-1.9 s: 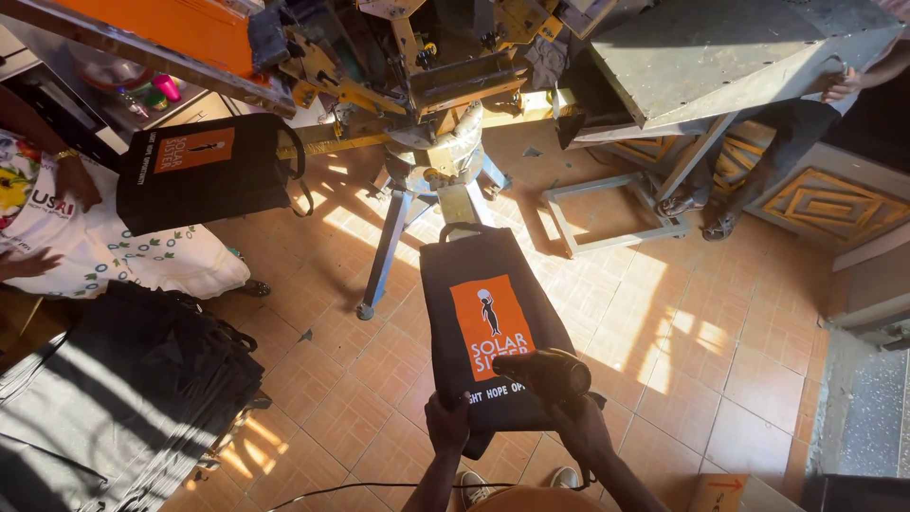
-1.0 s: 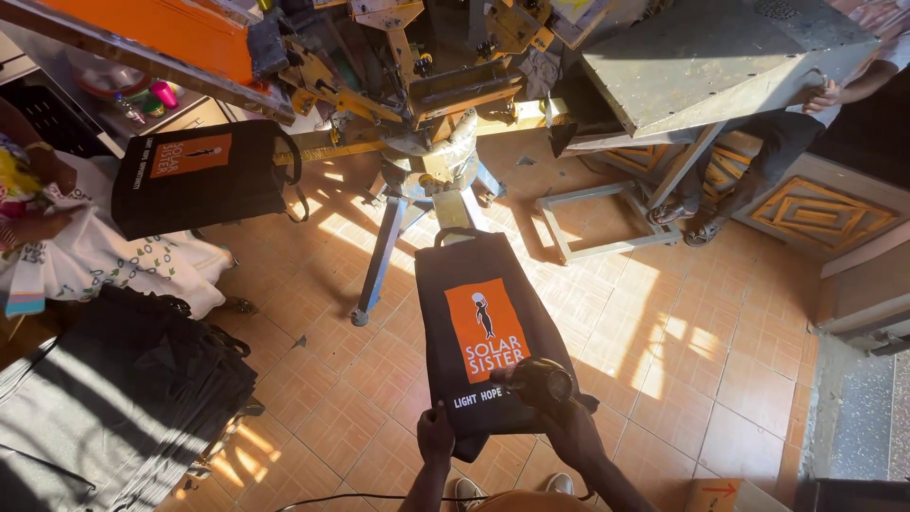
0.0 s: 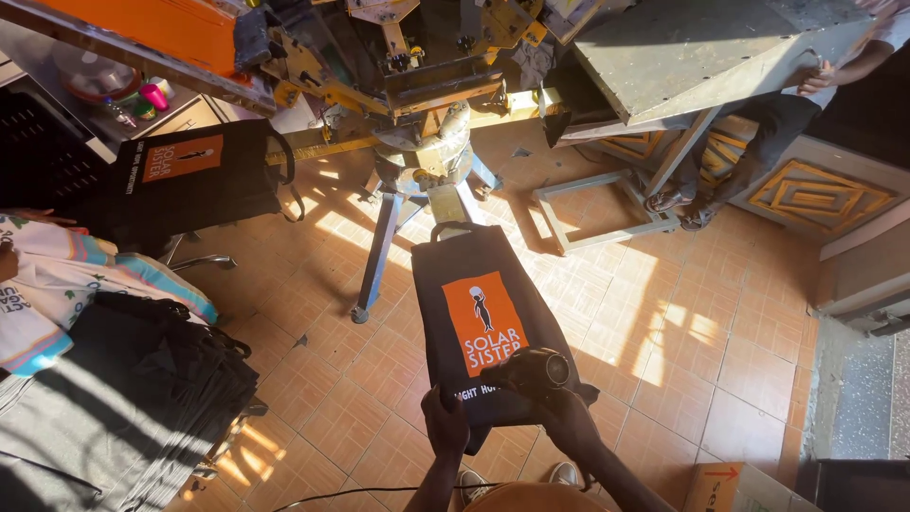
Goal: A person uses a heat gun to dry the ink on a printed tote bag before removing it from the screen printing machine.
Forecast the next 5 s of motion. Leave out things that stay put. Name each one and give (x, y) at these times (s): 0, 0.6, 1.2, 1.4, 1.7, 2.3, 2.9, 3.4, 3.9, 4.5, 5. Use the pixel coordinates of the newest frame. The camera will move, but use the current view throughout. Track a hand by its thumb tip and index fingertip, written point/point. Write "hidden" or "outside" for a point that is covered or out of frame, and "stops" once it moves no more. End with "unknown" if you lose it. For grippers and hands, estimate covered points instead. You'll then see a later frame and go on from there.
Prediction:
black hair dryer (heat gun): (535, 373) (564, 377) (542, 372) (533, 379) (540, 381) (538, 377) (569, 368) (567, 372) (566, 368) (591, 389) (584, 382)
left hand: (458, 396)/(439, 383) (461, 396)/(438, 384) (511, 422)/(454, 374) (508, 423)/(449, 375) (503, 423)/(443, 379) (503, 421)/(441, 376) (499, 420)/(489, 402) (497, 421)/(490, 403) (494, 418)/(486, 405) (493, 414)/(481, 403) (517, 409)/(491, 386)
right hand: (536, 406)/(531, 406) (544, 404)/(546, 419) (530, 403)/(533, 414) (528, 409)/(530, 405) (531, 409)/(525, 409) (532, 402)/(528, 405) (557, 392)/(558, 398) (554, 394)/(556, 405) (561, 400)/(568, 414) (582, 412)/(587, 428) (576, 411)/(577, 420)

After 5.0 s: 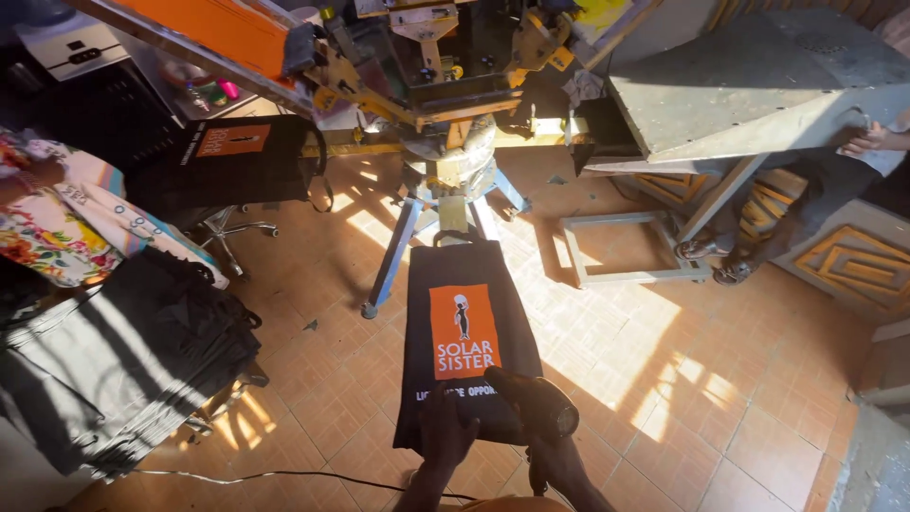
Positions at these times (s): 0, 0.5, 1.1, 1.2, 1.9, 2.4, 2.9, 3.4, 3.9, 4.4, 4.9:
black hair dryer (heat gun): (537, 402) (496, 385) (503, 378) (502, 381) (504, 389) (512, 388) (508, 395) (522, 384) (516, 381) stops
left hand: (476, 420)/(454, 392) (461, 429)/(445, 403) (464, 431)/(444, 397) (467, 432)/(445, 398) (473, 433)/(443, 392) (463, 429)/(417, 393) (451, 425)/(400, 407) (446, 423)/(402, 415) (437, 420)/(394, 424) (431, 425)/(393, 440) (433, 423)/(397, 427)
right hand: (522, 429)/(524, 439) (487, 413)/(488, 428) (491, 403)/(490, 407) (493, 407)/(490, 408) (501, 415)/(498, 404) (500, 415)/(500, 424) (502, 427)/(498, 425) (514, 411)/(513, 409) (508, 408)/(507, 410) (507, 407)/(499, 393) (507, 405)/(508, 407)

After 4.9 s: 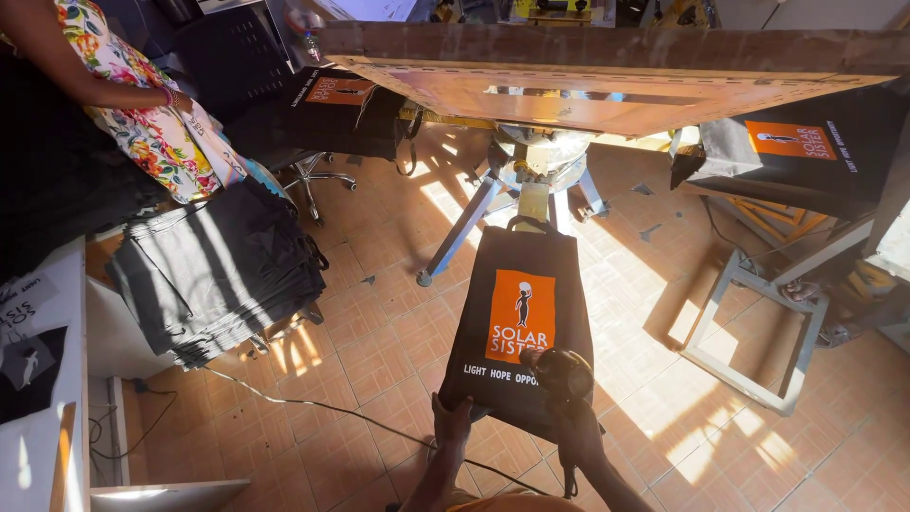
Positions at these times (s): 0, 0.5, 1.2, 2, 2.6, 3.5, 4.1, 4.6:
black hair dryer (heat gun): (562, 374) (561, 367) (585, 368) (591, 387) (599, 398) (563, 379) (563, 370) (571, 370)
left hand: (469, 398)/(433, 393) (472, 389)/(428, 389) (491, 389)/(455, 367) (520, 414)/(495, 373) (517, 417)/(494, 373) (509, 404)/(482, 359) (517, 403)/(496, 352) (517, 401)/(497, 352)
right hand: (547, 400)/(547, 403) (563, 390)/(562, 383) (571, 391)/(565, 400) (575, 408)/(569, 424) (580, 417)/(575, 423) (552, 405)/(549, 403) (551, 397)/(545, 400) (561, 394)/(552, 406)

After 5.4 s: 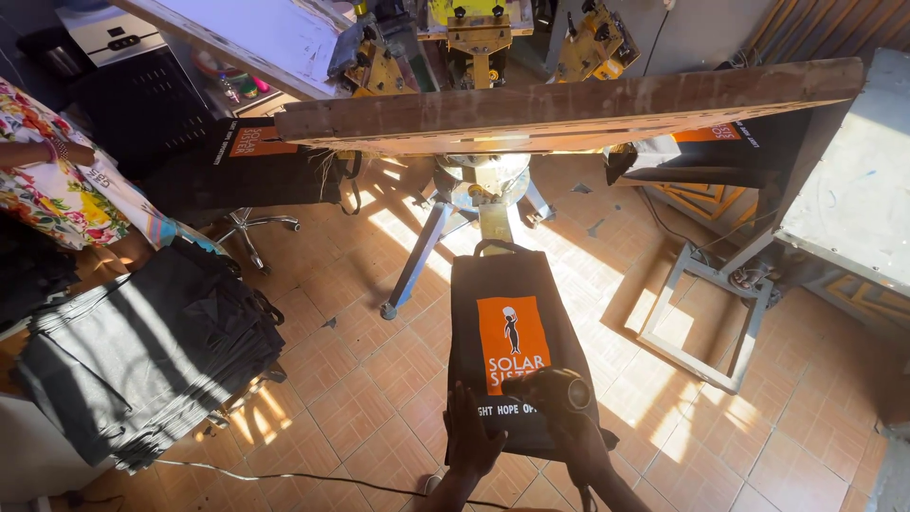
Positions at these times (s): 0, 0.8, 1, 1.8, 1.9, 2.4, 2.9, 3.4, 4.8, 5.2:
black hair dryer (heat gun): (555, 391) (551, 382) (551, 389) (548, 378) (555, 385) (597, 396) (594, 416) (548, 391) (555, 387) (532, 345)
black Solar Sister tote bag: (513, 346) (515, 346) (510, 350) (358, 324) (277, 176) stops
black Solar Sister tote bag: (707, 148) (707, 148) (707, 148) (707, 148) (707, 148) (707, 148) (558, 342) (515, 348) (509, 347) (500, 347)
left hand: (506, 433)/(469, 385) (474, 416)/(448, 400) (468, 419)/(445, 405) (467, 421)/(424, 399) (469, 418)/(434, 399) (519, 414)/(504, 398) (538, 422)/(509, 382) (506, 440)/(460, 389) (514, 466)/(498, 435) (510, 464)/(492, 435)
right hand: (548, 412)/(539, 401) (545, 410)/(538, 386) (551, 416)/(539, 388) (538, 419)/(543, 425) (545, 416)/(548, 429) (578, 421)/(580, 437) (581, 438)/(575, 437) (541, 414)/(537, 418) (550, 422)/(549, 425) (524, 360)/(522, 353)

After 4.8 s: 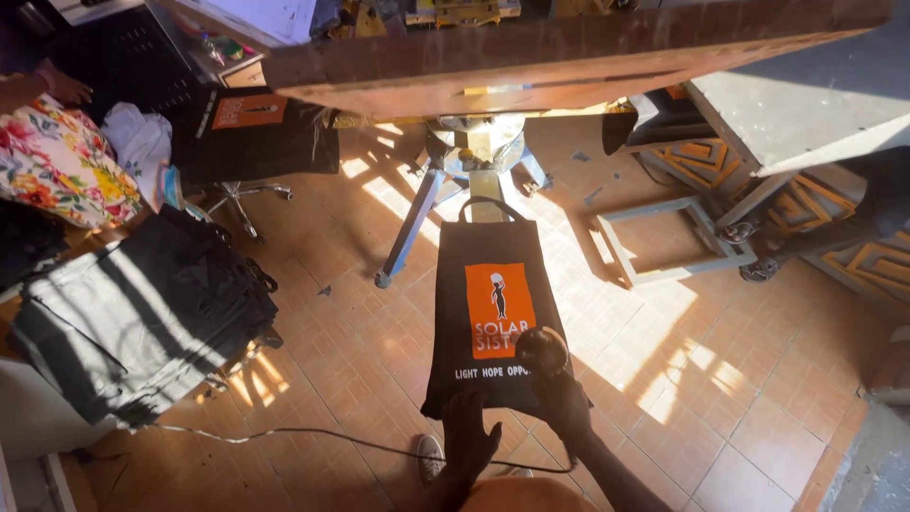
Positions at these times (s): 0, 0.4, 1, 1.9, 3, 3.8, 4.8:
black hair dryer (heat gun): (542, 351) (517, 309) (554, 361) (525, 377) (547, 376) (551, 363) (516, 307)
left hand: (500, 427)/(485, 397) (496, 425)/(479, 397) (484, 411)/(462, 384) (453, 381)/(436, 351) (513, 444)/(499, 385) (491, 403)/(431, 384) (458, 382)/(434, 399)
right hand: (535, 385)/(534, 388) (508, 325)/(507, 317) (538, 401)/(546, 399) (505, 404)/(506, 400) (538, 403)/(540, 395) (536, 391)/(539, 406) (506, 333)/(495, 329)

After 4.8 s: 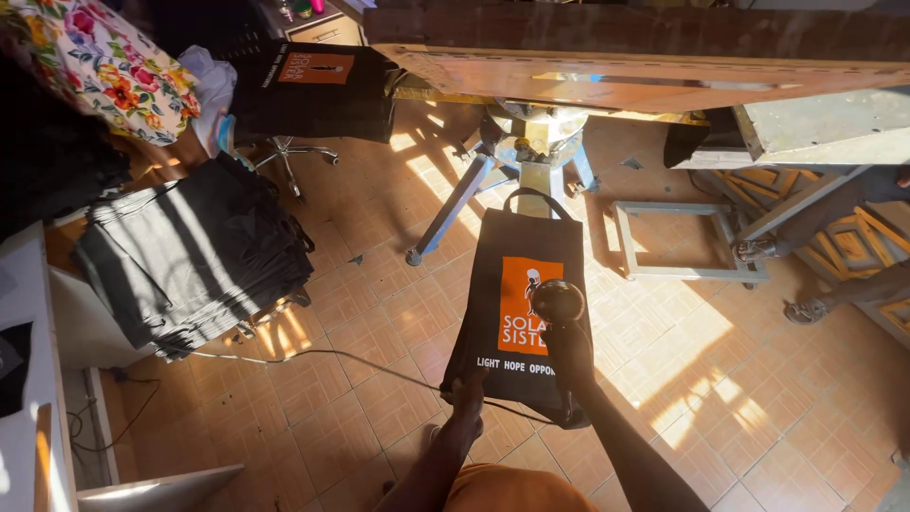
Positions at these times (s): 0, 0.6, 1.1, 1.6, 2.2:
black hair dryer (heat gun): (557, 303) (564, 328) (564, 361) (582, 370) (534, 348)
black Solar Sister tote bag: (528, 309) (531, 308) (530, 306) (523, 306) (396, 272)
left hand: (485, 368)/(457, 381) (515, 372)/(468, 364) (526, 382)/(474, 361) (524, 400)/(477, 362) (470, 379)/(427, 350)
right hand: (543, 328)/(533, 322) (543, 342)/(539, 342) (559, 385)/(556, 387) (569, 394)/(564, 405) (530, 372)/(528, 375)

